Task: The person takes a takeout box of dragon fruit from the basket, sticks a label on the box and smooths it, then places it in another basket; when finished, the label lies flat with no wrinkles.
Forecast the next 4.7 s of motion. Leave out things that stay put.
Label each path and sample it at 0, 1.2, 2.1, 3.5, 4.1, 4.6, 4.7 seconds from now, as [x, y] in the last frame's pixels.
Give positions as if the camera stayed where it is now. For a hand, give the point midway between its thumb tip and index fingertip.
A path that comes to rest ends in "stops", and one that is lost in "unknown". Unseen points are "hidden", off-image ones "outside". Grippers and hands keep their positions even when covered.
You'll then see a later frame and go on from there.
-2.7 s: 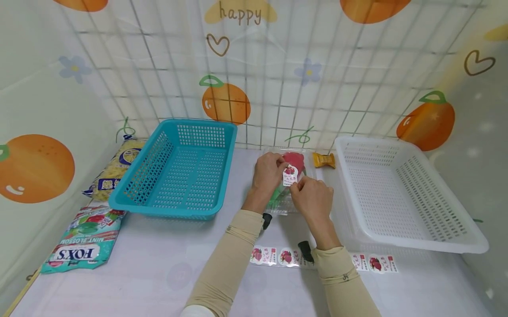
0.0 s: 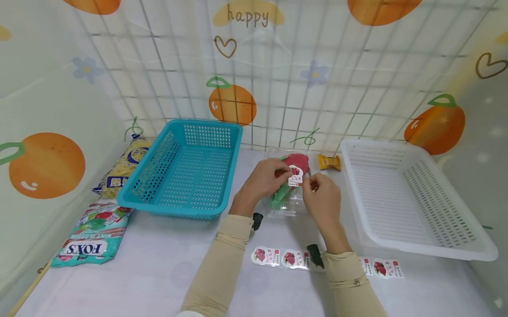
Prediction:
clear plastic takeout box with dragon fruit: [291, 183] [291, 183] [293, 184] [294, 180] [296, 176] stops
white and red dragon fruit label: [295, 176] [296, 176] [295, 177] [296, 173] [298, 168] stops
left hand: [290, 175] [270, 160] unknown
right hand: [304, 182] [321, 171] [316, 176] [318, 177] [323, 171] stops

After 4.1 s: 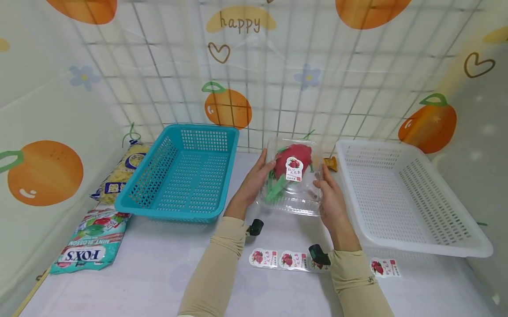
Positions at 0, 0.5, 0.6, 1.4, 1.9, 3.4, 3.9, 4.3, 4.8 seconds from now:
clear plastic takeout box with dragon fruit: [291, 177] [291, 175] [291, 174] [291, 174] [288, 174] [284, 172] [282, 172] [281, 171] [276, 169]
white and red dragon fruit label: [294, 169] [293, 167] [294, 167] [293, 165] [291, 165] [286, 164] [283, 165] [282, 163] [278, 161]
right hand: [318, 171] [319, 169] [320, 169] [320, 168] [319, 168] [315, 167] [313, 167] [311, 166] [306, 164]

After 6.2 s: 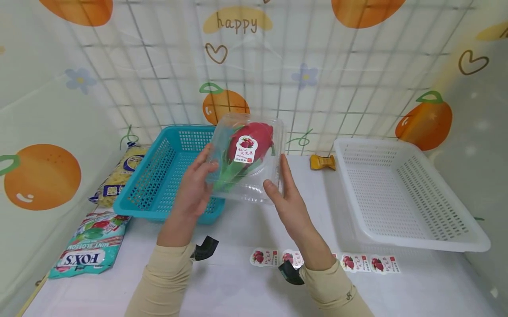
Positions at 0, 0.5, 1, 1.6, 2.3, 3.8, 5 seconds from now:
clear plastic takeout box with dragon fruit: [247, 158] [236, 157] [231, 156] [218, 153] [204, 154] [188, 162] [187, 167]
white and red dragon fruit label: [246, 149] [235, 148] [229, 147] [216, 144] [202, 145] [184, 151] [185, 156]
left hand: [213, 153] [202, 152] [196, 151] [183, 150] [169, 148] [150, 155] [150, 157]
right hand: [272, 166] [256, 173] [251, 173] [240, 170] [226, 172] [209, 177] [206, 181]

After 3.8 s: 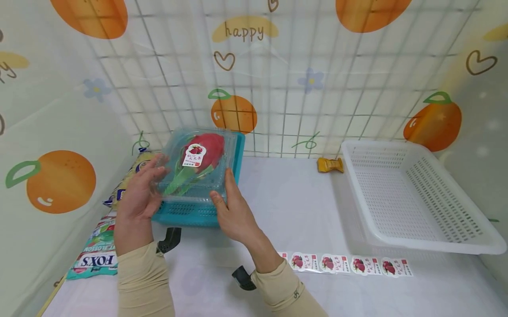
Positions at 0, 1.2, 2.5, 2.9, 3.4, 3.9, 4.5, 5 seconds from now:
clear plastic takeout box with dragon fruit: [198, 166] [197, 170] [196, 182] stops
white and red dragon fruit label: [194, 155] [195, 159] [202, 166] [201, 168] stops
left hand: [162, 159] [162, 161] [167, 165] [168, 169] [172, 174] [171, 179] [175, 184] [176, 185]
right hand: [218, 179] [216, 183] [221, 183] [221, 183] [220, 186] [218, 187] [217, 190] [217, 194]

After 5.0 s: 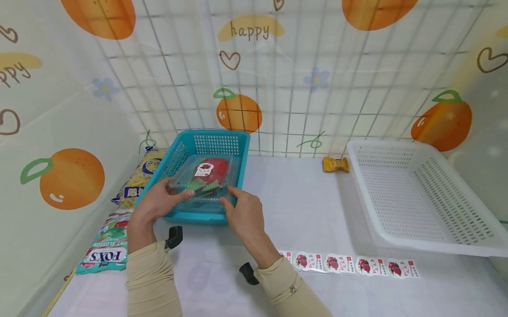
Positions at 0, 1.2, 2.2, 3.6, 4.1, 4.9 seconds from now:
right hand: [222, 192] [221, 197] [215, 201] [214, 207] stops

